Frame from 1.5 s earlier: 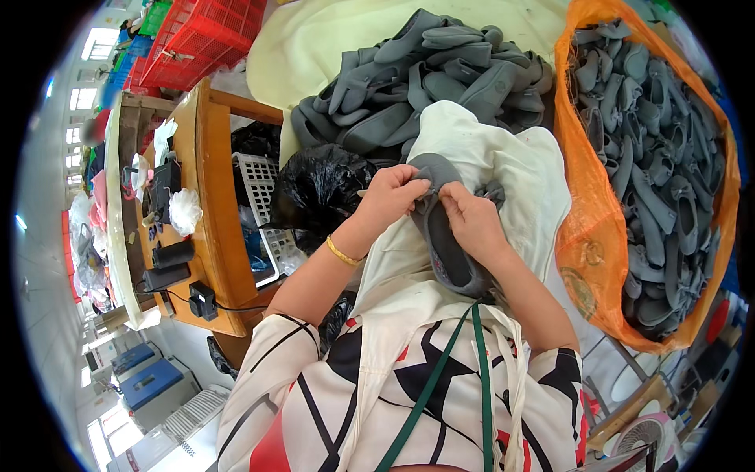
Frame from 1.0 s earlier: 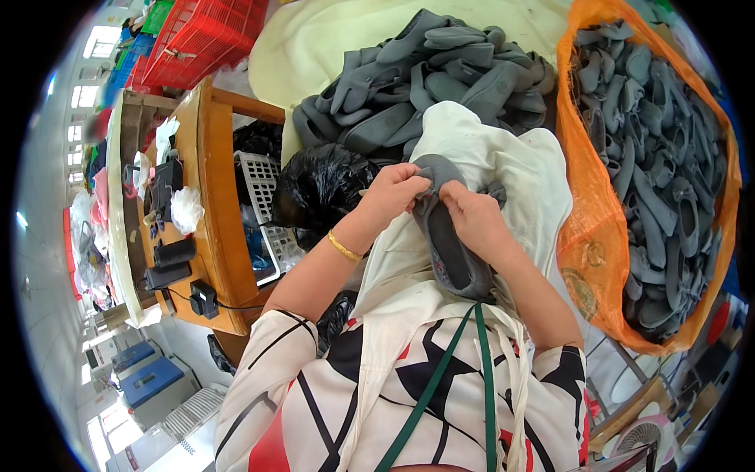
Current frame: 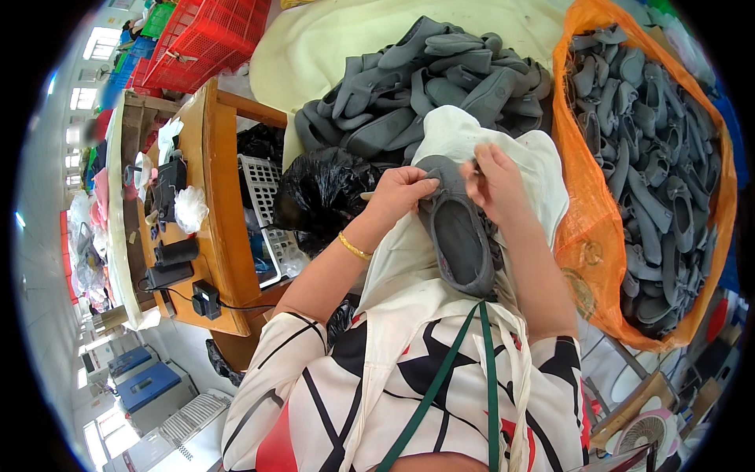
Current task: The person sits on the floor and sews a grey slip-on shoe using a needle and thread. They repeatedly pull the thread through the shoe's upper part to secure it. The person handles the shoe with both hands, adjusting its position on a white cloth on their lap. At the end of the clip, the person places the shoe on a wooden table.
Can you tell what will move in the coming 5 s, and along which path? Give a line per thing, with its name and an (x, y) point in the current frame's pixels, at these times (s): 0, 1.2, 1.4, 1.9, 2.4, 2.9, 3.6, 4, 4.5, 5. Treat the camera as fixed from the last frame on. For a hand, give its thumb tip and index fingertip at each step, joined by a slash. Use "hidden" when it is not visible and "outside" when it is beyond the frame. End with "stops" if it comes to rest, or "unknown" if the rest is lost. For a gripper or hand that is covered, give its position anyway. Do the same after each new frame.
grey slip-on shoe: (457, 228) (457, 234) (456, 235) (440, 257) (451, 273) (456, 269) (447, 267) (455, 263) stops
sewing needle with thread: (474, 163) (467, 171) (466, 172) (476, 252) (520, 260) (503, 251) (485, 241) (550, 252) (598, 309) (617, 337)
left hand: (437, 183)/(435, 187) (441, 203)/(437, 178) (444, 193)/(445, 172) (469, 221)/(484, 212) (496, 245)/(482, 242) (484, 252)/(473, 250) (478, 240)/(475, 241) (473, 235)/(469, 238) (483, 237)/(468, 239) (488, 238)/(482, 220)
right hand: (478, 148)/(471, 155) (472, 141)/(459, 160) (491, 144)/(480, 168) (492, 251)/(480, 269) (524, 264)/(533, 260) (560, 333)/(558, 324) (493, 245)/(494, 241) (569, 246)/(567, 245) (620, 313)/(613, 313) (634, 340)/(629, 337)

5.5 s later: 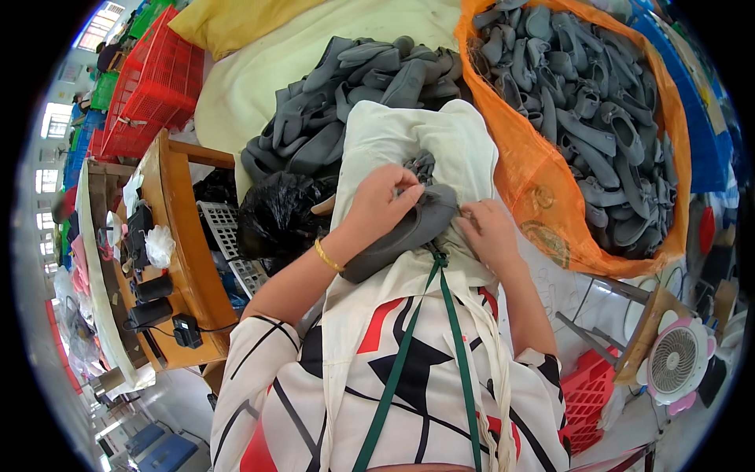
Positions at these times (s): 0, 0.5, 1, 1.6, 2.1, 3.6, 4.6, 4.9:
sewing needle with thread: (459, 209) (457, 205) (426, 201) (583, 197) (616, 218) hidden hidden hidden
small black thread snips: (435, 253) (435, 253) (435, 253) (435, 253) (435, 253) (458, 247) (434, 202) (442, 241)
left hand: (422, 193)/(415, 191) (423, 197)/(422, 206) (418, 199)/(416, 202) (420, 201)/(418, 202) (421, 204)/(418, 203) (424, 191)/(422, 194) stops
right hand: (469, 218)/(470, 212) (453, 217)/(453, 213) (435, 203)/(435, 202) (604, 196)/(600, 206) (635, 219)/(630, 223) (460, 257)/(461, 248) (435, 211)/(449, 210) (443, 225)/(450, 212)

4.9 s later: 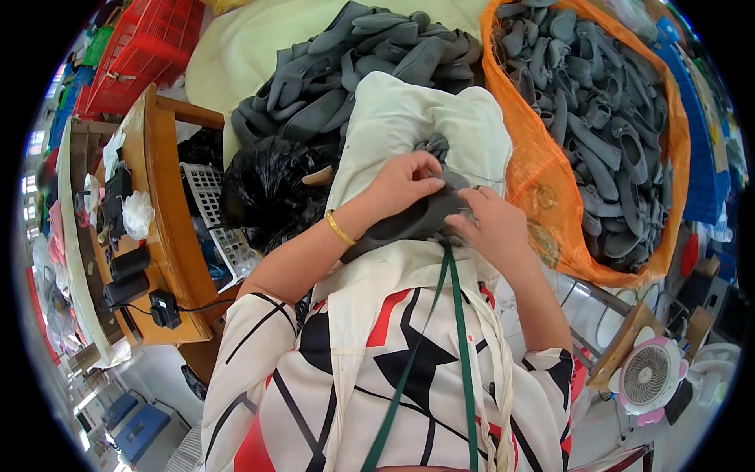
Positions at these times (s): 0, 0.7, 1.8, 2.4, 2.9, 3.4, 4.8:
grey slip-on shoe: (409, 217) (428, 202) (513, 130) hidden hidden hidden hidden
small grey fabric bow: hidden hidden hidden (425, 150) (434, 200) (424, 222) (428, 263)
sewing needle with thread: hidden (512, 199) hidden (490, 189) (444, 198) (466, 219) (429, 258)
small black thread snips: (453, 236) (438, 242) stops
left hand: (439, 185)/(434, 185) (432, 233)/(430, 227) (412, 164)/(412, 172) (428, 152)/(425, 150) (429, 207)/(431, 203) (417, 230)/(428, 217) (419, 267)/(426, 256)
right hand: (454, 218)/(463, 206) (517, 202)/(512, 200) (564, 177)/(549, 169) (488, 198)/(489, 192) (442, 209)/(448, 207) (472, 225)/(468, 219) (436, 262)/(433, 257)

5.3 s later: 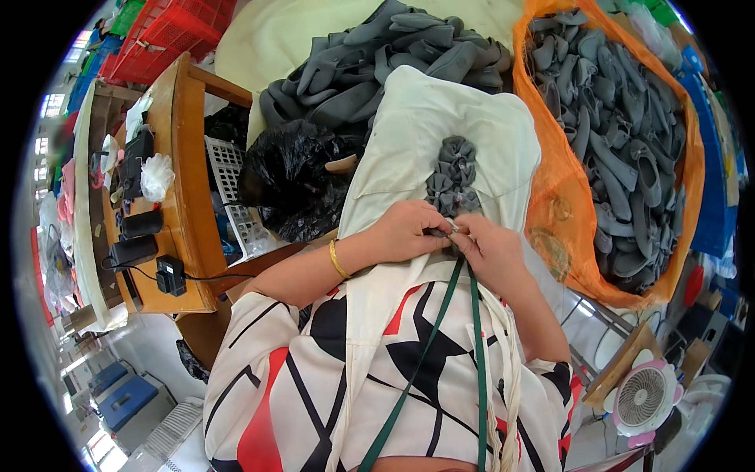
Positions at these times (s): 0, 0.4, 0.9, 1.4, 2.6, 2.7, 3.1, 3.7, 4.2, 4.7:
grey slip-on shoe: hidden hidden hidden hidden (455, 100) (455, 107) (411, 214) (386, 165) (416, 162) (418, 161)
small grey fabric bow: (449, 231) (436, 215) (476, 183) (508, 157) (465, 121) (464, 124) (409, 182) (511, 134) (413, 176) (419, 176)
sewing needle with thread: (452, 232) (443, 218) (656, 227) hidden hidden hidden hidden hidden (428, 182) (437, 168)
left hand: (445, 245)/(450, 235) (443, 222)/(449, 211) (429, 178)/(428, 171) (432, 94)/(435, 96) (449, 93)/(447, 113) (452, 118)/(450, 135) (405, 249)/(386, 242) (379, 160)/(394, 155) (423, 164)/(422, 164) (419, 158)/(421, 160)
right hand: (456, 238)/(457, 222) (452, 229)/(455, 226) (661, 228)/(654, 235) (509, 161)/(511, 153) (466, 137)/(473, 134) (470, 130)/(480, 127) (428, 186)/(431, 177) (523, 155)/(521, 149) (433, 189)/(433, 183) (446, 172)/(444, 169)

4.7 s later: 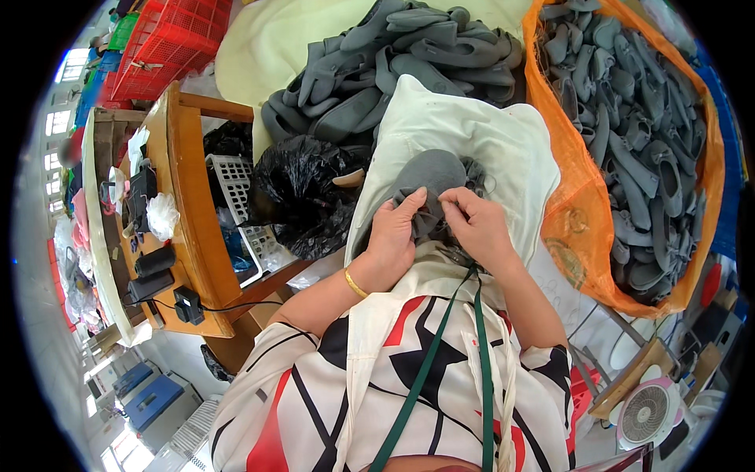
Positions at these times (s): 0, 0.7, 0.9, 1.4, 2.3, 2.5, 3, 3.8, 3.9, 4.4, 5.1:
grey slip-on shoe: (419, 191) (418, 196) (419, 196) (420, 195) (453, 158) (465, 190) (466, 196) stops
small grey fabric bow: (420, 209) (422, 213) (422, 214) (421, 213) (450, 168) (473, 202) (461, 222) (452, 224) (453, 229) (461, 219) (457, 222)
sewing needle with thread: (439, 199) (438, 203) (438, 203) (438, 202) (623, 202) (656, 244) (618, 264) (626, 279) (625, 281) (609, 265) (466, 231)
left hand: (419, 189)/(422, 189) (423, 198)/(425, 198) (424, 197)/(428, 197) (423, 195)/(427, 197) (458, 182)/(449, 179) (475, 212)/(468, 203) (469, 240)/(464, 223) (456, 243)/(471, 214) (455, 244)/(469, 215) (459, 235)/(455, 229) (452, 221)/(458, 223)
right hand: (448, 205)/(446, 200) (449, 209)/(445, 205) (447, 210)/(445, 207) (447, 208)/(445, 202) (628, 204)/(625, 218) (670, 244)/(664, 250) (640, 263)/(637, 263) (641, 278)/(638, 277) (641, 281)/(638, 281) (612, 263)/(613, 259) (477, 243)/(473, 235)

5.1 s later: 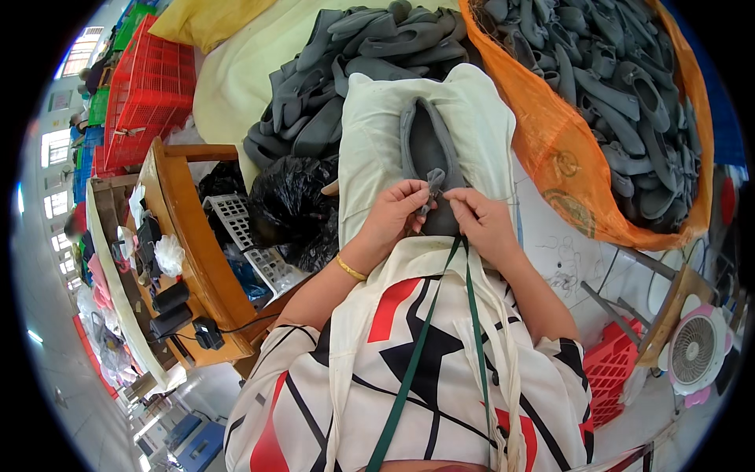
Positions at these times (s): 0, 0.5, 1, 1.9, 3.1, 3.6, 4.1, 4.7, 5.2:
grey slip-on shoe: (431, 164) (431, 164) (430, 163) (427, 161) (428, 161) (428, 163) (427, 163) (411, 169) (412, 166)
small grey fabric bow: (431, 190) (431, 190) (434, 192) (452, 192) (439, 201) (450, 209) (438, 206) (423, 224) (421, 222)
sewing needle with thread: (441, 196) (438, 198) (439, 201) (453, 199) (438, 195) (512, 181) (576, 135) (445, 175) (427, 210)
left hand: (424, 190)/(432, 191) (424, 189)/(430, 192) (425, 189)/(432, 190) (444, 196)/(445, 194) (447, 205)/(443, 199) (443, 212)/(443, 202) (438, 209)/(439, 200) (407, 230)/(413, 219) (405, 233)/(411, 221)
right hand: (455, 205)/(449, 198) (454, 208)/(447, 200) (454, 209)/(448, 202) (455, 204)/(447, 195) (447, 192)/(449, 189) (538, 141)/(535, 159) (576, 148)/(572, 141) (454, 185)/(446, 174) (437, 214)/(434, 208)

